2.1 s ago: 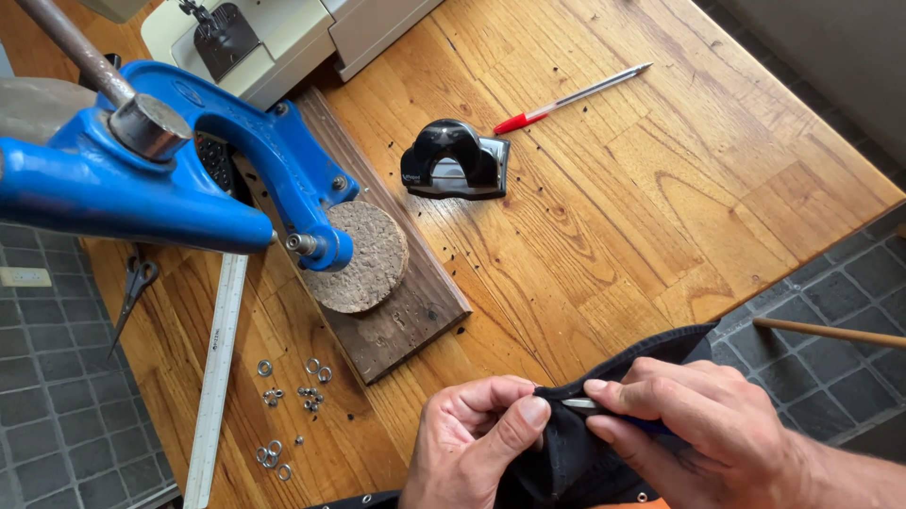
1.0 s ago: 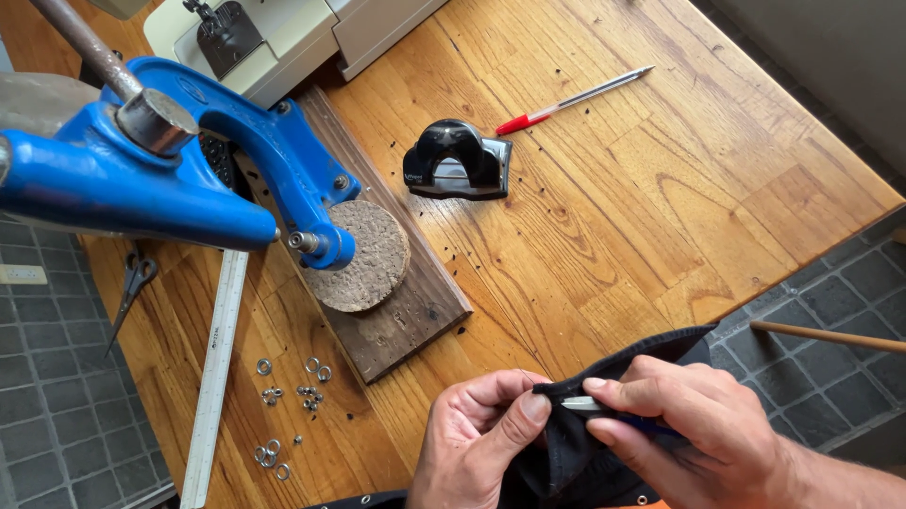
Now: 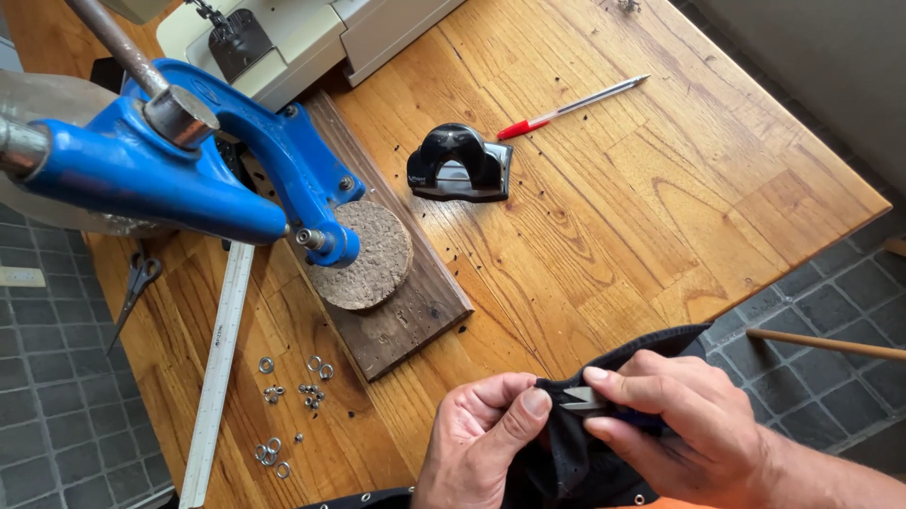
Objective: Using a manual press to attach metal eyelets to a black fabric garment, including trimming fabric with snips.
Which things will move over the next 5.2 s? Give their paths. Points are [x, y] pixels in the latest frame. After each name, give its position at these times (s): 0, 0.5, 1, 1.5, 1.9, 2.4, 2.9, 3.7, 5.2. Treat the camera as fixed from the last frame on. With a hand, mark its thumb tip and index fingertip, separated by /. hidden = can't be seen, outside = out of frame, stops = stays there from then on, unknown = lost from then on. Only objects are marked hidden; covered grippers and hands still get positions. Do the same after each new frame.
blue thread snips: [612, 409] [606, 401] [626, 400] [603, 400] [633, 253] [644, 201] stops
black fabric garment: [580, 452] [584, 450] [587, 449] [587, 451] [611, 435] [555, 470] [482, 496] [379, 450] [429, 363]
small metal eyelet: hidden hidden hidden hidden hidden hidden [299, 386] [288, 242] hidden
left hand: [542, 400]/[552, 397] [549, 396]/[561, 404] [546, 394]/[552, 399] [549, 398]/[555, 403] [540, 402]/[549, 401] [480, 452]/[494, 451] outside/[450, 493] [232, 345]/[265, 324] [290, 246]/[305, 235]
right hand: [590, 426]/[593, 369] [590, 415]/[589, 371] [606, 412]/[606, 369] [596, 414]/[595, 377] [620, 268]/[628, 234] [519, 307]/[496, 257] [310, 379]/[328, 379] [306, 251]/[298, 258] [300, 234]/[305, 228]

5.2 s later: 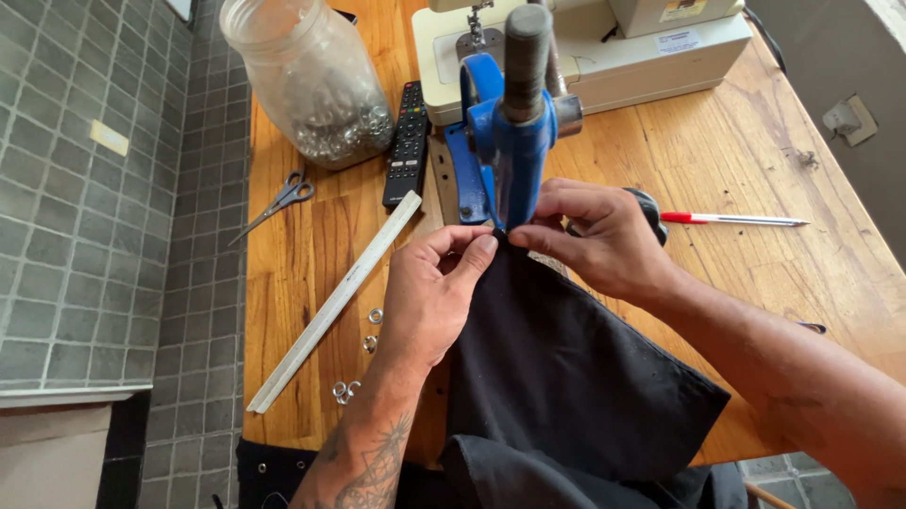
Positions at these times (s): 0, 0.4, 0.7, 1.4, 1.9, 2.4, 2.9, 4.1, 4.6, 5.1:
metal lever of the blue press: [553, 68] [553, 68] [553, 68] [553, 68] [553, 68] [553, 68] [553, 68] [627, 61] [604, 133] hidden
left hand: [493, 236]/[497, 232] [492, 233]/[498, 231] [494, 236]/[498, 231] [497, 221]/[499, 218] [503, 221]/[501, 213] [503, 227]/[496, 203] [510, 233]/[500, 212] [517, 227]/[503, 202] [481, 314]/[470, 319] [473, 290]/[478, 303]
right hand: [511, 231]/[516, 228] [509, 228]/[518, 233] [541, 213]/[545, 209] [523, 227]/[527, 243] [519, 219]/[525, 236] [519, 227]/[530, 238] [522, 229]/[537, 236] outside/[612, 2] [690, 29]/[661, 4] [725, 333]/[811, 404]

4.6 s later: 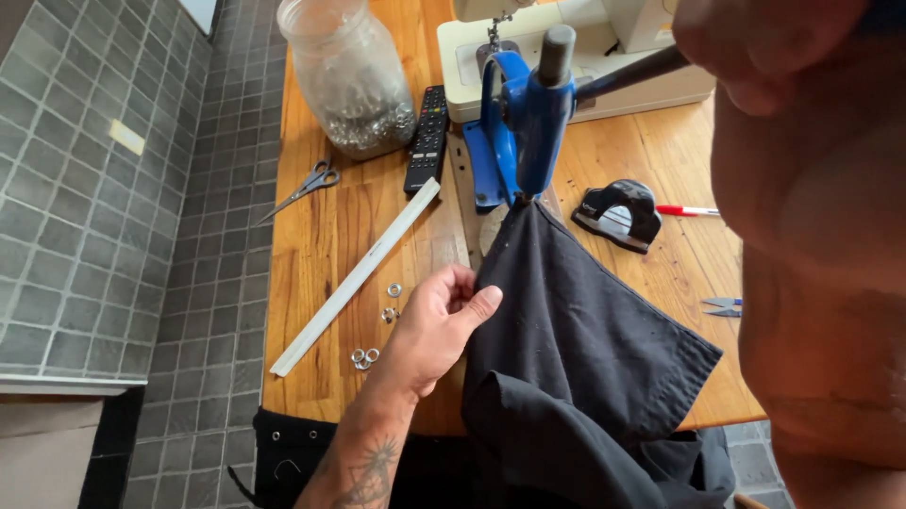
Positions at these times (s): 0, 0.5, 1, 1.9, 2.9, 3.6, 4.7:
black fabric garment: [580, 361] [577, 362] [577, 367] [587, 365] [573, 384] [581, 376] [596, 365]
metal lever of the blue press: [634, 71] [629, 126] [642, 161] hidden hidden hidden [576, 60]
small metal eyelet: hidden hidden hidden [539, 214] [583, 255] [576, 259] [573, 238]
small metal eyelet: hidden hidden hidden hidden [418, 336] [439, 313] [524, 214]
left hand: [497, 291]/[486, 296] [491, 268]/[495, 281] [498, 271]/[500, 257] [501, 261]/[506, 260] [417, 335]/[415, 322] [442, 313]/[436, 306] [535, 264]/[532, 261]
right hand: [685, 35]/[664, 11] [716, 237]/[772, 236] [803, 363]/[801, 377] unknown

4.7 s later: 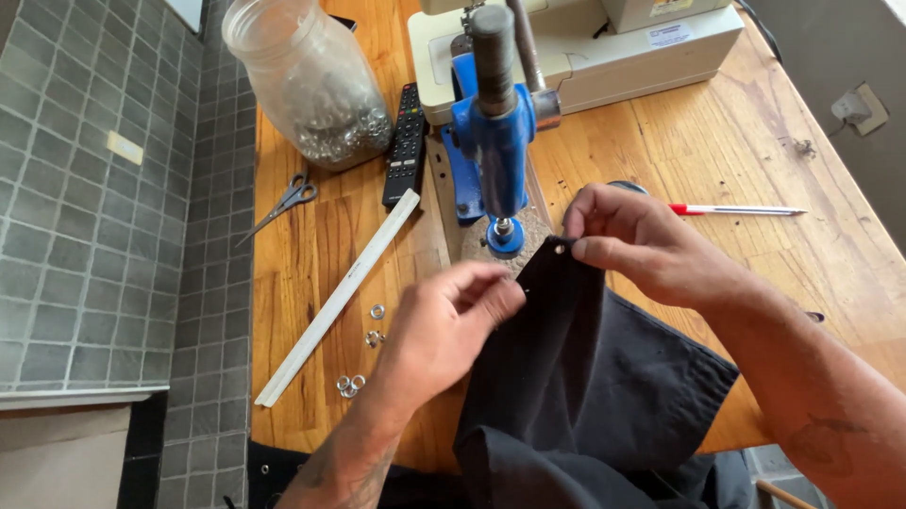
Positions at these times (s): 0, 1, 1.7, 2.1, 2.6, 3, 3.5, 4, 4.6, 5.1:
black fabric garment: [587, 389] [564, 366] [563, 367] [566, 365] [571, 368] stops
metal lever of the blue press: [525, 45] [525, 45] [525, 45] [525, 45] [525, 45] [521, 46] [548, 118] [519, 257] [527, 220] hidden
small metal eyelet: [559, 249] [536, 180] [538, 190] [538, 191] hidden hidden hidden hidden hidden hidden
left hand: [517, 282]/[515, 277] [490, 223]/[497, 234] [496, 222]/[491, 248] [496, 217]/[495, 225] [515, 232]/[509, 218] [512, 229]/[501, 210] [513, 234]/[497, 203] [476, 230]/[487, 227] [490, 251]/[491, 241] [489, 252]/[487, 245]
right hand: [572, 249]/[563, 237] [505, 204]/[515, 217] [497, 211]/[508, 215] [497, 209]/[511, 217] [579, 39]/[581, 53] [566, 10]/[590, 3] [630, 146]/[662, 137] [678, 398]/[759, 432] [666, 389]/[779, 443] unknown

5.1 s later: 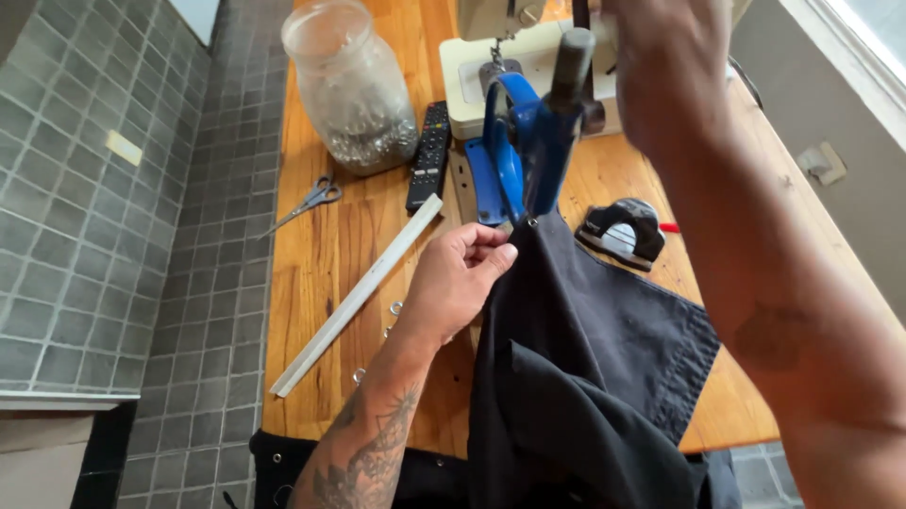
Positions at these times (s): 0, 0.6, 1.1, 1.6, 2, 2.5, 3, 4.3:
black fabric garment: [583, 365] [579, 376] [582, 395] [597, 385] [601, 381] [598, 376] [597, 378] [578, 358]
small metal eyelet: hidden hidden [617, 272] [627, 260] [629, 258] [636, 247] hidden [609, 199]
left hand: [515, 249]/[511, 244] [463, 279]/[462, 299] [433, 359]/[431, 352] [530, 227]/[528, 218] [537, 223]/[535, 218] [538, 278]/[525, 272] [538, 306]/[526, 303] [522, 238]/[520, 241]

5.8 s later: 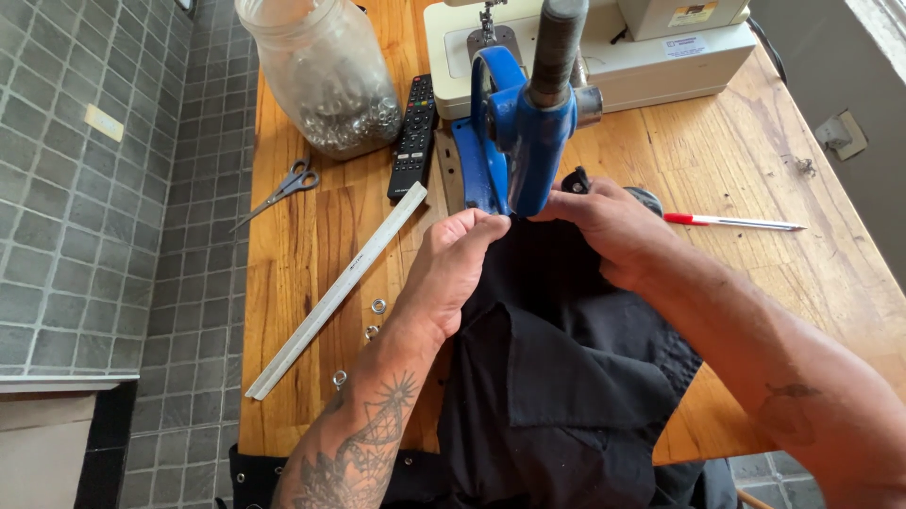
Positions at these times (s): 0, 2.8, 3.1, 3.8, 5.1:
metal lever of the blue press: [579, 68] hidden [717, 116] [717, 204] [772, 4]
left hand: [505, 220]/[506, 237] [530, 225]/[519, 199] [529, 234]/[509, 199] [470, 267]/[463, 301] [484, 262]/[488, 279]

